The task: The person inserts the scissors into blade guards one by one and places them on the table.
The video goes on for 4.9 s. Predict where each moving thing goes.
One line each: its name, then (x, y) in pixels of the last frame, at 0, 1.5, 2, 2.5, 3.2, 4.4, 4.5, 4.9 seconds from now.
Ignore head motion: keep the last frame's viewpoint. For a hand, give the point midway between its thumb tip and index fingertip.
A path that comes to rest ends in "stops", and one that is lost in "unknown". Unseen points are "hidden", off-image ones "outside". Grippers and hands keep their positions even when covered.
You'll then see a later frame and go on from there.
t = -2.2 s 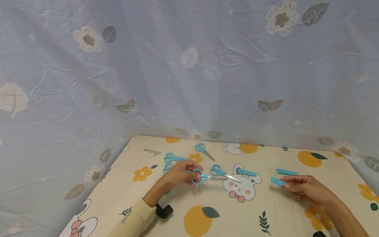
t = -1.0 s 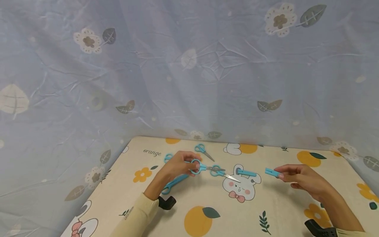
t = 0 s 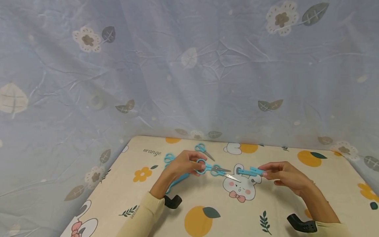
light blue scissors: (213, 168) (217, 167) (217, 165) (218, 166) (219, 166) (224, 168) stops
light blue blade guard: (259, 172) (250, 170) (246, 170) (246, 172) (243, 171) (239, 171) stops
left hand: (205, 163) (209, 161) (210, 160) (211, 162) (212, 161) (219, 165) stops
right hand: (259, 172) (250, 169) (247, 169) (246, 171) (243, 170) (238, 171) stops

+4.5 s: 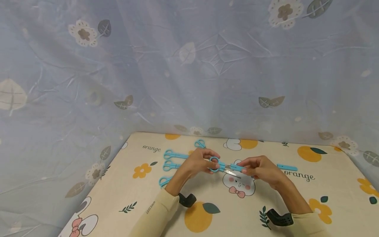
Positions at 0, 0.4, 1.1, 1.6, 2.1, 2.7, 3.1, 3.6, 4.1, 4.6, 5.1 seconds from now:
light blue scissors: (224, 165) (225, 165) (226, 168) (226, 168) (227, 169) stops
light blue blade guard: (239, 168) (240, 169) (239, 170) (238, 170) (238, 172) (237, 173) (237, 173) (237, 174) (236, 175) stops
left hand: (219, 162) (220, 162) (221, 164) (220, 164) (222, 166) (222, 167) (222, 168) (223, 169) stops
right hand: (238, 168) (238, 168) (237, 169) (237, 169) (238, 171) (237, 172) (236, 173) (236, 174) (236, 175) (233, 174) (233, 172)

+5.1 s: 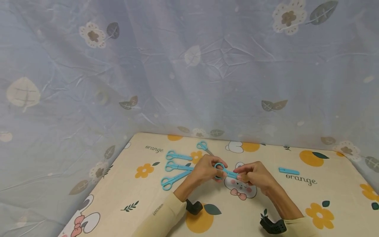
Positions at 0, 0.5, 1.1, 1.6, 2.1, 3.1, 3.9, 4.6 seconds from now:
light blue scissors: (229, 173) (228, 173) (227, 178) (225, 186) (224, 191) stops
light blue blade guard: (236, 176) (235, 176) (235, 181) (235, 190) (234, 195) stops
left hand: (227, 172) (225, 171) (222, 175) (216, 180) (214, 185) (211, 179) (217, 165) (220, 164)
right hand: (235, 173) (233, 174) (235, 178) (237, 187) (237, 193) (246, 187) (249, 170) (246, 168)

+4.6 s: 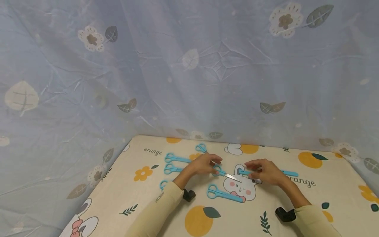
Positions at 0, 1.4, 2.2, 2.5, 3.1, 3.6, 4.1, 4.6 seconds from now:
light blue scissors: (226, 174) (226, 174) (226, 175) (224, 172) (219, 170) (219, 169) (221, 166) (223, 168)
light blue blade guard: (247, 172) (248, 172) (249, 174) (249, 176) (254, 178) (251, 178) (250, 174) (249, 174)
left hand: (220, 166) (220, 172) (219, 169) (216, 165) (211, 164) (212, 164) (214, 162) (215, 163)
right hand: (245, 170) (245, 172) (248, 173) (248, 175) (252, 176) (249, 176) (249, 172) (248, 172)

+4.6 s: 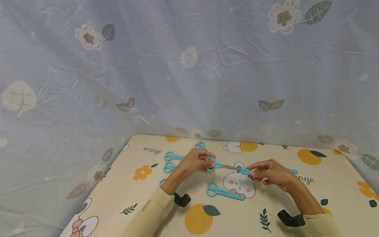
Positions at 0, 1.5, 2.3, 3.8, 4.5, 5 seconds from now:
light blue scissors: (223, 166) (227, 170) (228, 170) (230, 174) (228, 175) (227, 176)
light blue blade guard: (248, 172) (242, 173) (240, 174) (237, 177) stops
left hand: (214, 161) (220, 165) (221, 166) (224, 170) (222, 170) (219, 170)
right hand: (247, 170) (242, 171) (240, 173) (237, 175) stops

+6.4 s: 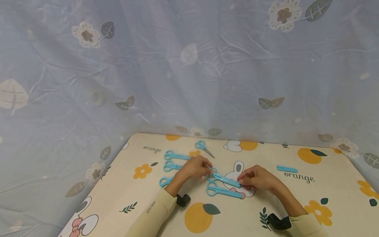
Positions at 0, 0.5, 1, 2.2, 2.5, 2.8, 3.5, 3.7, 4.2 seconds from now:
left hand: (212, 170) (209, 168) (204, 161) (197, 147) (197, 145) (198, 142) (201, 141) stops
right hand: (238, 181) (239, 179) (253, 180) (281, 168) (282, 168) (280, 168) (283, 169) (284, 169) (287, 171)

